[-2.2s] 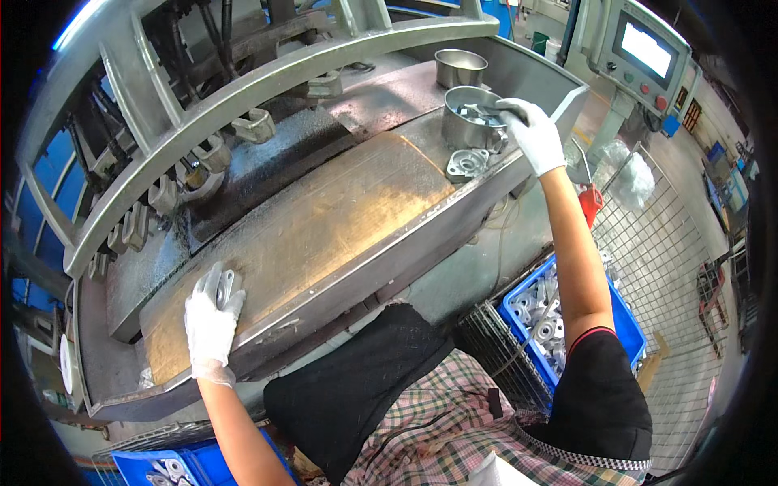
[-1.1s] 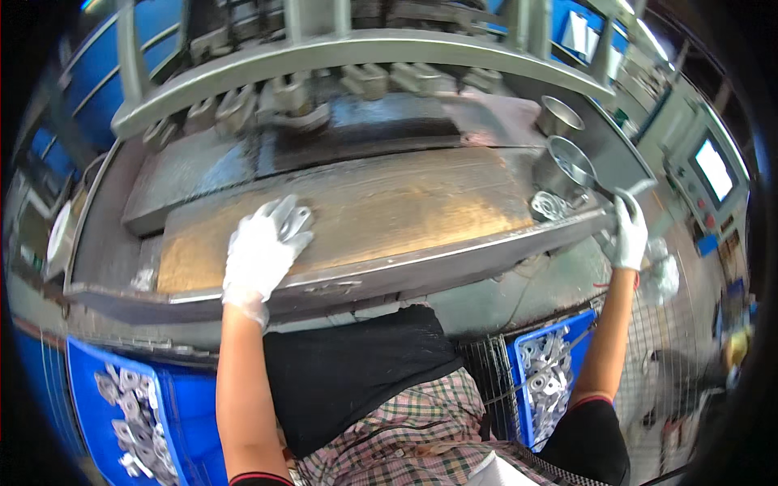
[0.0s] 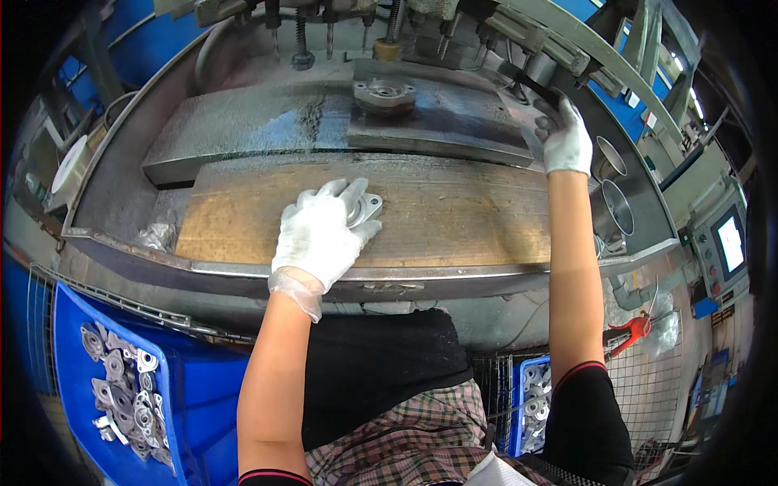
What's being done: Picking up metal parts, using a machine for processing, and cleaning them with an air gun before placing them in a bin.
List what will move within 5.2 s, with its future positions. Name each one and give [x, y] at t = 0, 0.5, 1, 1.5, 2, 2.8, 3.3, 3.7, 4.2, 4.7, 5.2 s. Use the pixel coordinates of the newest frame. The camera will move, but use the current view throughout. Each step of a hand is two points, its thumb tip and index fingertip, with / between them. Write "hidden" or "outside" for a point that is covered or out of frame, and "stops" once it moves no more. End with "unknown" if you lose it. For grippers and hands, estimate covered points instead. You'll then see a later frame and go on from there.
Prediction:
silver metal flange casting: [359, 209] [360, 210] [362, 208] [364, 207] [367, 207] [364, 212] [355, 207] [354, 206] [386, 209] [396, 206] [406, 302]
dark-handled brush: [525, 80] [525, 79] [497, 87] [459, 97] [415, 100] [301, 100] [496, 125] [620, 219] stops
left hand: [370, 224]/[356, 184] [372, 226]/[357, 186] [373, 224]/[358, 185] [376, 223]/[360, 185] [377, 222]/[362, 186] [377, 219]/[356, 197] [368, 219]/[347, 180] [368, 224]/[347, 182] [402, 223]/[393, 179] [408, 225]/[396, 180] [369, 275]/[413, 271]
right hand: [563, 98]/[554, 92] [566, 100]/[556, 93] [516, 90]/[510, 86] [467, 93]/[467, 91] [434, 90]/[434, 86] [312, 107]/[326, 102] [504, 140]/[497, 131] [621, 231]/[624, 217] [639, 262]/[641, 248] [662, 298]/[666, 284] [632, 325]/[633, 321]

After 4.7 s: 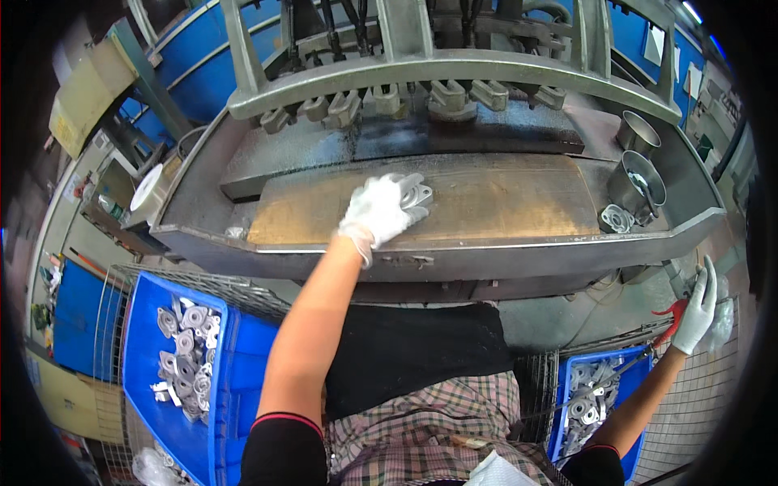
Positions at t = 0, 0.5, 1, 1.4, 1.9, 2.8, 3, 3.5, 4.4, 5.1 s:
silver metal flange casting: [413, 197] [413, 269] [405, 318] stops
red air blow gun: [676, 312] [675, 314] [679, 287] [460, 333] [434, 329] [439, 328] [439, 328] [438, 329] [426, 306] [430, 305]
left hand: [423, 212]/[413, 176] [378, 244]/[421, 245] [384, 302]/[414, 305] [383, 306]/[402, 303] [384, 307]/[401, 301] [394, 308]/[407, 299] [387, 309]/[403, 299] stops
right hand: [703, 275]/[707, 259] [682, 315]/[684, 311] [683, 293]/[671, 301] [458, 347]/[470, 336] [434, 342]/[447, 332] [440, 340]/[455, 330] [440, 340]/[454, 330] [439, 341]/[453, 331] [426, 317]/[440, 311] unknown

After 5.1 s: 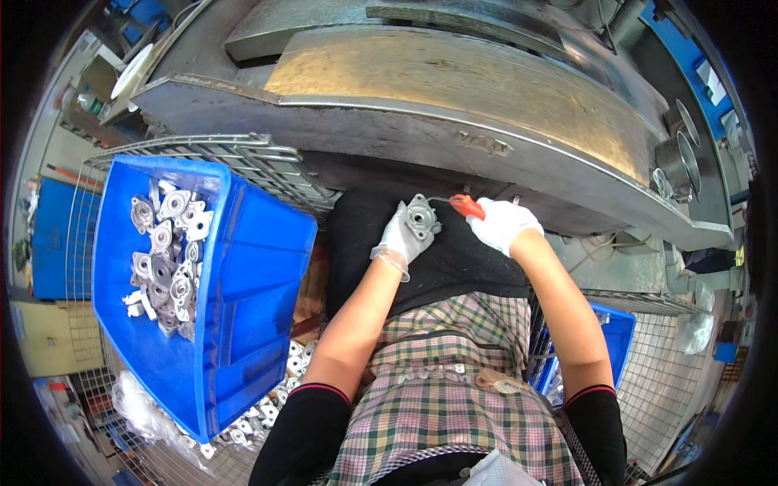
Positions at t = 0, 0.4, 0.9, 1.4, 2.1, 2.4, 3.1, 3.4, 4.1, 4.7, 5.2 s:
silver metal flange casting: [419, 217] [420, 217] [419, 218] [419, 218] [417, 217] [415, 217] [478, 217] [543, 245] [600, 351] hidden hidden
silver metal flange casting: [537, 10] [537, 10] [537, 10] [537, 10] [537, 10] [537, 10] [537, 10] [537, 10] [537, 10] [537, 10] outside
red air blow gun: [463, 207] [465, 207] [464, 207] [452, 207] [473, 240] [478, 245] [696, 286] [690, 295] stops
left hand: [401, 202]/[422, 197] [401, 201]/[422, 196] [399, 202]/[420, 198] [399, 202]/[421, 199] [396, 201]/[419, 198] [393, 201]/[418, 198] [454, 188]/[491, 204] [549, 241]/[550, 227] [519, 240]/[522, 208] [188, 185]/[190, 176] [267, 341]/[274, 332]

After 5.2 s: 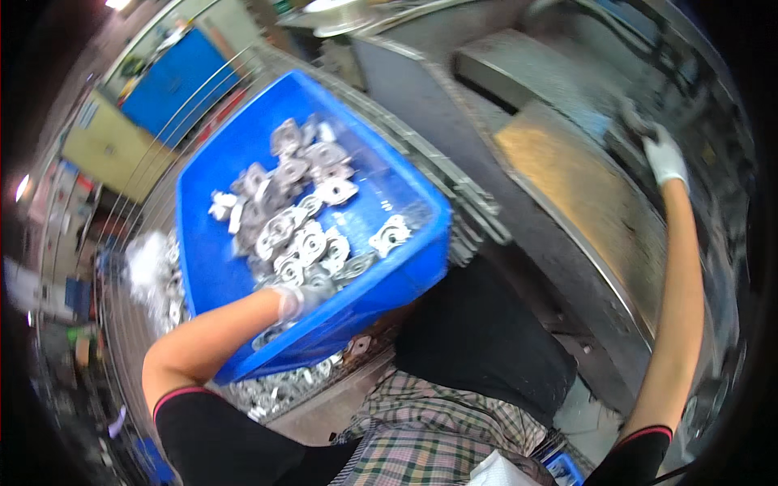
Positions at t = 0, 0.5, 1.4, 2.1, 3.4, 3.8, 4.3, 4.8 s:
silver metal flange casting: [635, 119] [653, 130] [649, 280] stops
silver metal flange casting: hidden hidden [391, 95] [598, 194] [579, 166] [594, 153] [638, 128] [628, 115]
red air blow gun: outside outside outside [650, 485] [708, 290] [703, 364] stops
left hand: [332, 331]/[340, 325] [313, 237]/[307, 225] [401, 115]/[388, 95] [596, 211]/[596, 202] [600, 151]/[583, 156] [605, 177]/[594, 136] [642, 145]/[639, 123] [632, 123]/[632, 104]
right hand: [647, 136]/[652, 120] [670, 142]/[671, 135] [692, 408]/[702, 399] [641, 484]/[642, 484] [683, 296]/[691, 282] [683, 361]/[682, 355] stops

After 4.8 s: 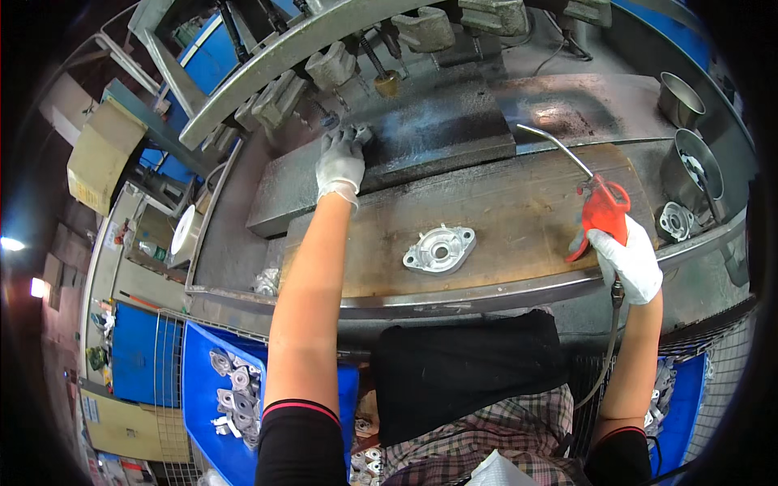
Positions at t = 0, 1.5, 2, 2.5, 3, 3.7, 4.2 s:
silver metal flange casting: [439, 249] [460, 209] [439, 341] [421, 337] stops
red air blow gun: [603, 211] [604, 210] [607, 214] [499, 363] [481, 349] [484, 345] [457, 333]
left hand: [357, 141]/[349, 125] [494, 218]/[463, 188] [417, 332]/[449, 296] [403, 325]/[415, 324] [404, 322]/[421, 322] stops
right hand: [592, 233]/[587, 223] [596, 214]/[591, 210] [598, 210]/[591, 204] [499, 383]/[518, 369] [486, 366]/[499, 362] [488, 362]/[501, 360] [462, 350]/[475, 348]

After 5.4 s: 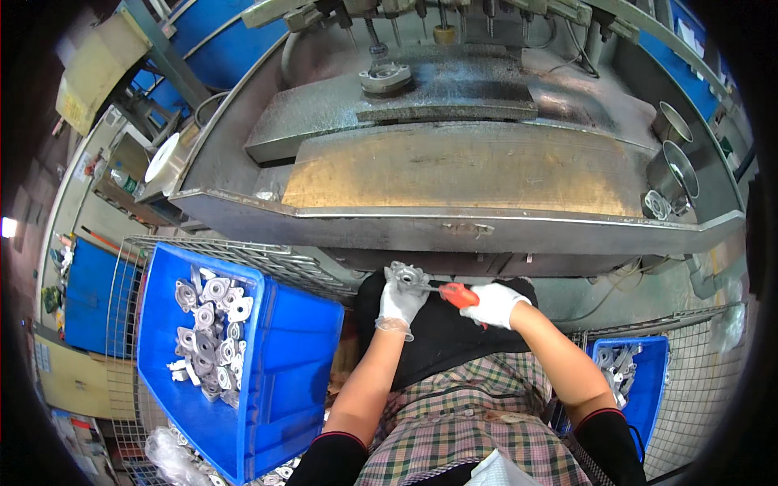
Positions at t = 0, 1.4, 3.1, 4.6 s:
silver metal flange casting: [407, 278] [441, 142] [466, 165] [465, 166]
dark-handled brush: [682, 183] [682, 183] [693, 184] [699, 200]
red air blow gun: [458, 295] [696, 308] [691, 299] [691, 299]
left hand: [382, 268]/[404, 265] [455, 158]/[440, 120] [479, 181]/[465, 145] [477, 180]/[464, 146]
right hand: [462, 315]/[474, 311] [710, 297]/[715, 301] [703, 182]/[701, 178] [719, 221]/[716, 213]

